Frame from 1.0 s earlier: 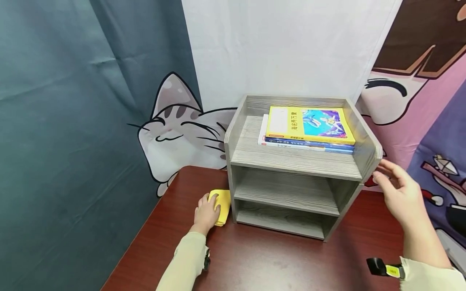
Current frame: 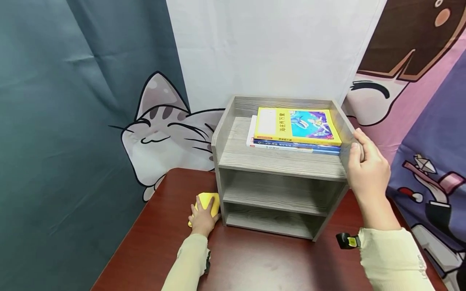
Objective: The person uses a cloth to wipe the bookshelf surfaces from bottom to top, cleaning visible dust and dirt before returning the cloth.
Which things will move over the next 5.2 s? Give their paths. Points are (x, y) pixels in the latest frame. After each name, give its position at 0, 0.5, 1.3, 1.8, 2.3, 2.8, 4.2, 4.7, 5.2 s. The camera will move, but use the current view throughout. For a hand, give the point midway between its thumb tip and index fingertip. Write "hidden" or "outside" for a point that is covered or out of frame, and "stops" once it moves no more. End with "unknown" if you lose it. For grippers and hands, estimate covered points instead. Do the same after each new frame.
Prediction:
yellow cleaning cloth: (208, 204) (208, 205) (208, 205) (208, 214) (222, 227) (251, 214) (240, 213) stops
left hand: (217, 207) (215, 208) (210, 209) (208, 218) (222, 229) (249, 219) (244, 216) stops

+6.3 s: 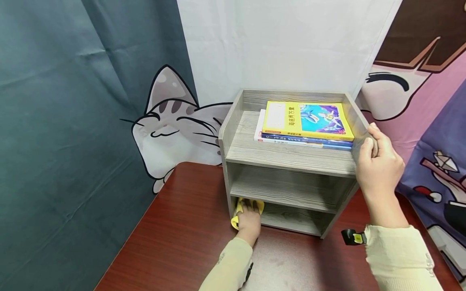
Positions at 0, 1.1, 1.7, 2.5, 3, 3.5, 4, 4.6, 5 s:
yellow cleaning cloth: (248, 208) (262, 210) (263, 210) (270, 211) (272, 211) (277, 212) (282, 214) (285, 214) (287, 214)
left hand: (255, 209) (269, 211) (271, 212) (279, 214) (280, 214) (286, 215) (291, 215) (293, 217) (298, 226)

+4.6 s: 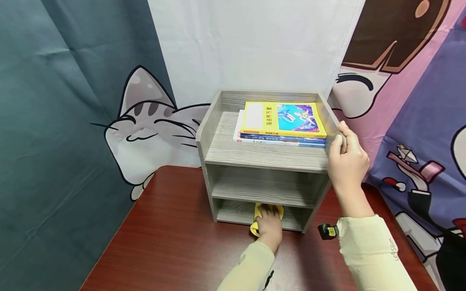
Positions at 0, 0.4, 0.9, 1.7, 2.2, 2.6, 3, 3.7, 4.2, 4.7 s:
yellow cleaning cloth: (267, 213) (269, 212) (269, 213) (270, 213) (272, 212) (276, 212) (279, 213) (284, 214) (286, 215) (298, 217)
left hand: (275, 215) (280, 223) (279, 226) (279, 219) (280, 218) (284, 218) (289, 220) (296, 221) (296, 222) (300, 224)

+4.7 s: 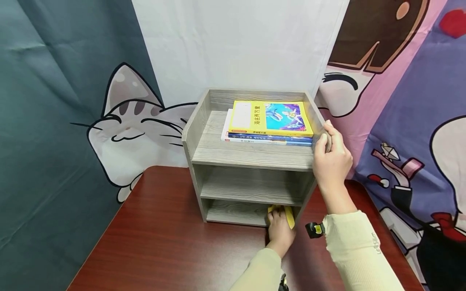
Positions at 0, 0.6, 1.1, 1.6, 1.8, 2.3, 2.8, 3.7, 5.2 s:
yellow cleaning cloth: (287, 215) (291, 218) (293, 216) (294, 215) (292, 214) (278, 211) (247, 209) (213, 206) (214, 209)
left hand: (289, 222) (293, 223) (298, 219) (295, 222) (291, 222) (284, 221) (253, 218) (223, 214) (222, 214)

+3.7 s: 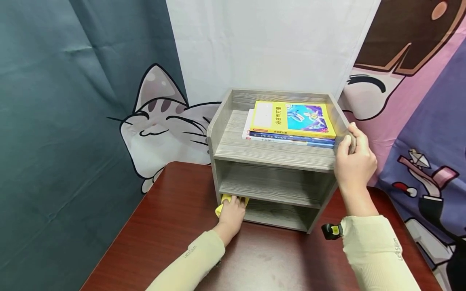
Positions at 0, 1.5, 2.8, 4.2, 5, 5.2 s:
yellow cleaning cloth: (230, 202) (231, 205) (264, 219) (330, 186) (312, 185) (310, 186)
left hand: (240, 211) (238, 211) (262, 224) (333, 188) (323, 201) (322, 204)

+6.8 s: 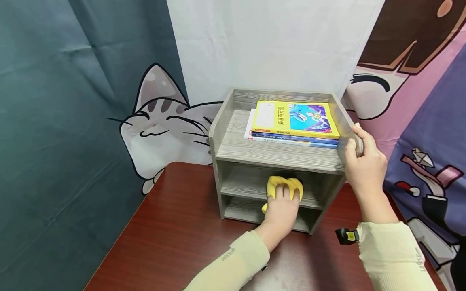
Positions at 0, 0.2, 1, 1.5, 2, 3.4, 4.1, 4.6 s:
yellow cleaning cloth: (283, 186) (278, 185) (256, 182) (248, 181) (238, 179) (233, 171) stops
left hand: (296, 198) (289, 197) (267, 192) (257, 190) (247, 188) (239, 180) (237, 176) (238, 183)

